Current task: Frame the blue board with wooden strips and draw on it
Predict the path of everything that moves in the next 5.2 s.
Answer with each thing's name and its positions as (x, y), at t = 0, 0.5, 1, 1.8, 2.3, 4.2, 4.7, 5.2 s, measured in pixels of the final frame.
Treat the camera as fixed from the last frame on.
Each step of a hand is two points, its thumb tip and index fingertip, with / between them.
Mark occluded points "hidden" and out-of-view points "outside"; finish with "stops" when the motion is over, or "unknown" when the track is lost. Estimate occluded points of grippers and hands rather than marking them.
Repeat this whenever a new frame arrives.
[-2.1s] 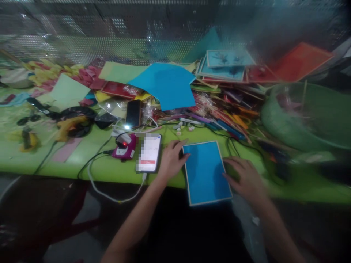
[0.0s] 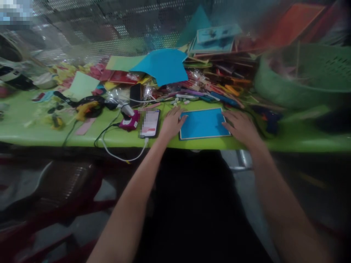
purple pen: hidden hidden hidden (192, 93) (200, 108) hidden hidden (248, 75)
left hand: (186, 115)/(186, 109) (182, 117)/(185, 111) (176, 115)/(182, 118) (174, 113)/(173, 106) (192, 121)/(192, 121) (187, 131)/(191, 131) (185, 131)/(190, 132) (189, 134)/(195, 127)
right hand: (223, 122)/(221, 113) (223, 124)/(221, 113) (225, 123)/(222, 113) (201, 93)/(203, 94) (200, 106)/(202, 106) unknown

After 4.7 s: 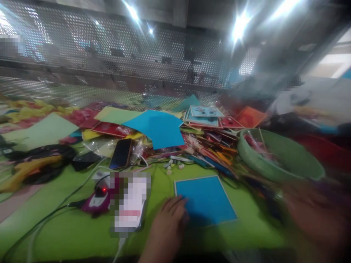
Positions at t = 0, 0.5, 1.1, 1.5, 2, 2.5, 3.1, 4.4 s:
purple pen: hidden (254, 171) (232, 184) (227, 178) (205, 184) (206, 187) (205, 185) (203, 187)
left hand: (183, 214)/(188, 214) (186, 214)/(193, 203) (191, 214)/(192, 214) (194, 222)/(194, 219) (197, 230)/(197, 227) (194, 226)/(194, 223) stops

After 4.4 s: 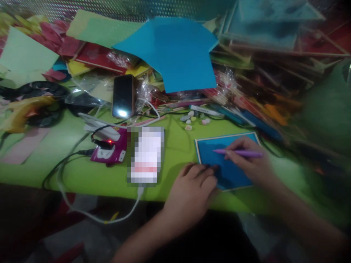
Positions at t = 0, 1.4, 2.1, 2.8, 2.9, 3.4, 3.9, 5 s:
purple pen: (239, 153) (240, 154) (238, 153) (238, 154) (238, 154) (254, 156) (237, 174) (195, 124)
left hand: (220, 188)/(216, 183) (220, 188)/(216, 183) (220, 188)/(216, 183) (220, 188)/(216, 183) (219, 187)/(216, 183) (204, 171)/(207, 172) (200, 173)/(206, 174) (196, 172)/(195, 152)
right hand: (224, 150)/(229, 152) (226, 150)/(230, 155) (225, 149)/(229, 153) (224, 150)/(229, 156) (224, 150)/(229, 154) (244, 154)/(246, 149) (229, 173)/(226, 170) (196, 128)/(190, 125)

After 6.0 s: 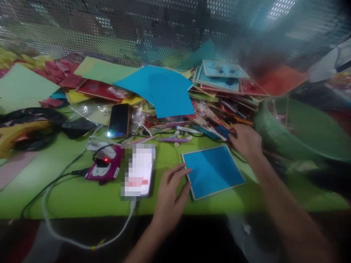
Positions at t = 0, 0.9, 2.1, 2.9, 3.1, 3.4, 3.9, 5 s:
white marker with red end: hidden (223, 137) hidden (210, 158) (212, 159) (211, 159) (213, 161) (216, 159)
left hand: (185, 182)/(191, 171) (186, 181)/(185, 164) (207, 196)/(200, 194) stops
right hand: (231, 134)/(229, 131) (235, 140)/(234, 139) unknown

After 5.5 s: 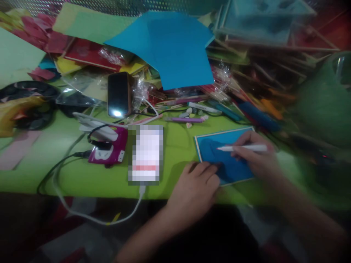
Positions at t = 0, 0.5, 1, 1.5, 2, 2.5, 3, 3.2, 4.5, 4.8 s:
white marker with red end: (244, 148) (238, 149) (239, 149) (241, 149) (242, 148) (243, 149) (245, 150) (244, 149) (238, 144) (237, 144)
right hand: (229, 146)/(236, 148) (224, 147)/(232, 149) (226, 147)/(233, 149) (228, 146)/(235, 149) (229, 146)/(236, 149) (231, 146)/(237, 150) (232, 146)/(239, 151) (232, 146)/(238, 150) (225, 142)/(231, 143) (224, 143)/(229, 143)

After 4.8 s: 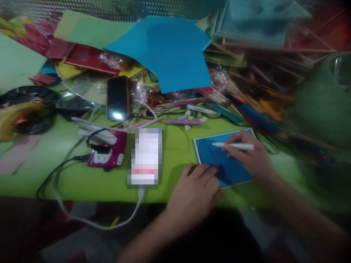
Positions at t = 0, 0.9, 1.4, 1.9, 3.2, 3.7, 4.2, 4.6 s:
white marker with red end: (235, 146) (240, 152) (241, 152) (240, 147) (242, 146) (243, 146) (245, 148) (246, 148)
right hand: (223, 145)/(228, 145) (226, 150)/(233, 152) (226, 151)/(234, 154) (227, 144)/(233, 147) (231, 143)/(235, 146) (230, 143)/(236, 147) (231, 145)/(239, 150) (232, 145)/(240, 150)

